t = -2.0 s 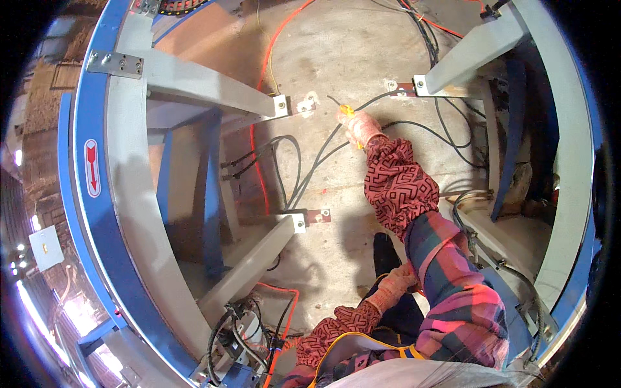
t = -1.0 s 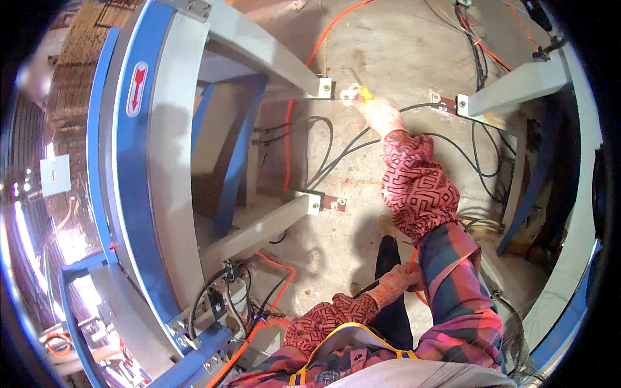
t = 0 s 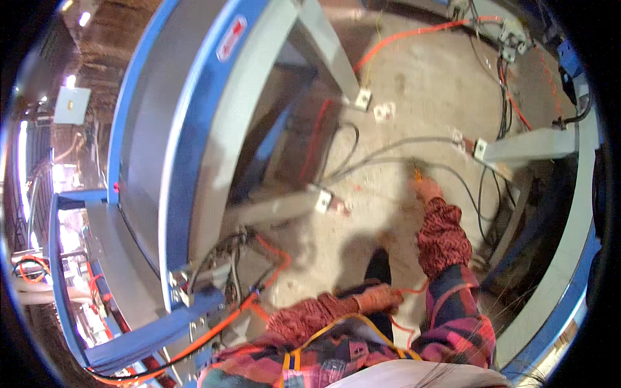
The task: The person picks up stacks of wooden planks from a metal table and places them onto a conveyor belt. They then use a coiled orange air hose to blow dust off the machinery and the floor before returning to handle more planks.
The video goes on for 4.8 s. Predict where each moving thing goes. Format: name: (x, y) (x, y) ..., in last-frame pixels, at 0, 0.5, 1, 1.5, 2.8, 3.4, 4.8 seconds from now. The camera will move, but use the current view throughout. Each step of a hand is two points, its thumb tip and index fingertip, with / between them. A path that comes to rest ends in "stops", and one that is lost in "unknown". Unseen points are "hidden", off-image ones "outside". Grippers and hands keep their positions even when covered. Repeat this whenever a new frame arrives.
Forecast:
yellow air blow gun: (418, 178) (352, 198) (391, 180) (375, 300) outside outside (542, 348)
coiled orange air hose: (408, 293) (398, 325) (390, 306) hidden outside outside (554, 333)
left hand: (395, 312)/(392, 308) (390, 309)/(391, 306) (378, 320)/(381, 315) (347, 365)/(354, 358) outside outside (523, 379)/(522, 375)
right hand: (412, 183)/(419, 186) (353, 210)/(364, 202) (384, 189)/(393, 183) (370, 308)/(382, 302) outside outside (540, 351)/(539, 351)

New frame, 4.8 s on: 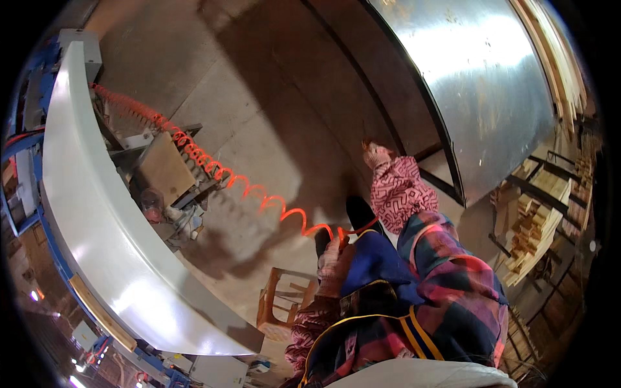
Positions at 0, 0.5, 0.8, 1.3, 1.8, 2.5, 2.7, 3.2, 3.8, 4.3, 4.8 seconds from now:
yellow air blow gun: (367, 147) (283, 84) (268, 25) outside outside hidden hidden (66, 34) (76, 42) (79, 41) hidden
coiled orange air hose: (218, 172) (193, 142) (194, 127) (162, 60) (148, 30) (120, 21) (101, 30) (119, 50) (124, 56) (119, 72) (119, 72)
left hand: (350, 247)/(346, 240) (341, 230)/(331, 213) (292, 158)/(284, 146) (208, 67)/(211, 66) outside (111, 1)/(110, 6) (92, 14)/(94, 19) (91, 21)/(96, 27) (98, 14)/(101, 21) (107, 1)/(113, 8) outside
right hand: (370, 156)/(367, 158) (298, 105)/(300, 103) (295, 55)/(302, 56) (201, 24)/(209, 24) outside outside unknown

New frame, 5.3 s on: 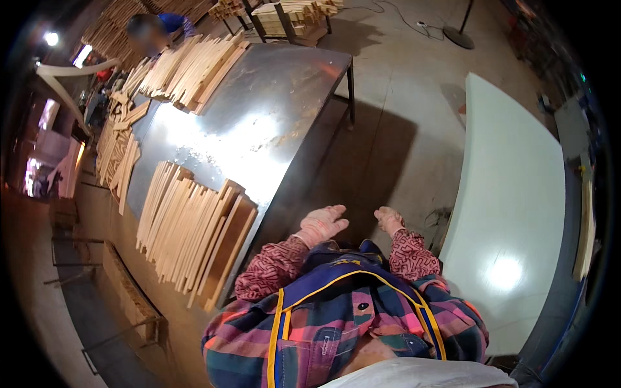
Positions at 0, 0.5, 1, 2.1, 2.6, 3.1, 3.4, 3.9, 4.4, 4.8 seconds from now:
small bundle of wooden planks: hidden hidden hidden (193, 49) (187, 54) (179, 70) (194, 58) (200, 22) outside outside
left hand: (346, 223)/(342, 209) (362, 90)/(356, 93) (346, 42)/(339, 49) (260, 61)/(269, 71) (262, 60)/(273, 71) (269, 65)/(278, 74) (262, 67)/(277, 80) (271, 50)/(271, 53) (276, 55)/(282, 57) (286, 37)/(287, 44)
right hand: (379, 214)/(377, 214) (438, 142)/(435, 138) (415, 65)/(417, 67) (294, 16)/(291, 17) (208, 48)/(194, 51) (195, 59)/(186, 65) (208, 51)/(205, 57) (220, 21)/(211, 24) outside outside

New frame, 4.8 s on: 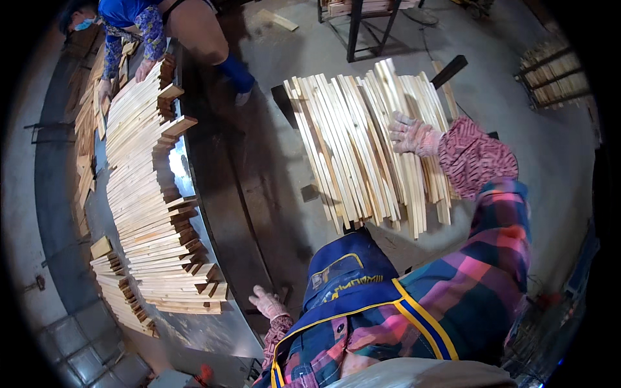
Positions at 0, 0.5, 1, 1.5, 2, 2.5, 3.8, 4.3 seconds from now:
small bundle of wooden planks: (406, 145) (390, 143) hidden hidden hidden hidden hidden hidden
left hand: (260, 289)/(255, 291) (282, 275)/(264, 274) (222, 300)/(217, 296) (209, 308)/(214, 312) (196, 302)/(206, 309) (191, 298)/(200, 303) (192, 312)/(199, 324) (194, 312)/(202, 324)
right hand: (403, 142)/(400, 134) (395, 125)/(398, 125) (192, 200)/(185, 186) (176, 211)/(163, 219) (182, 212)/(170, 219) (200, 203)/(203, 189) (176, 239)/(172, 221) (178, 218)/(184, 204)

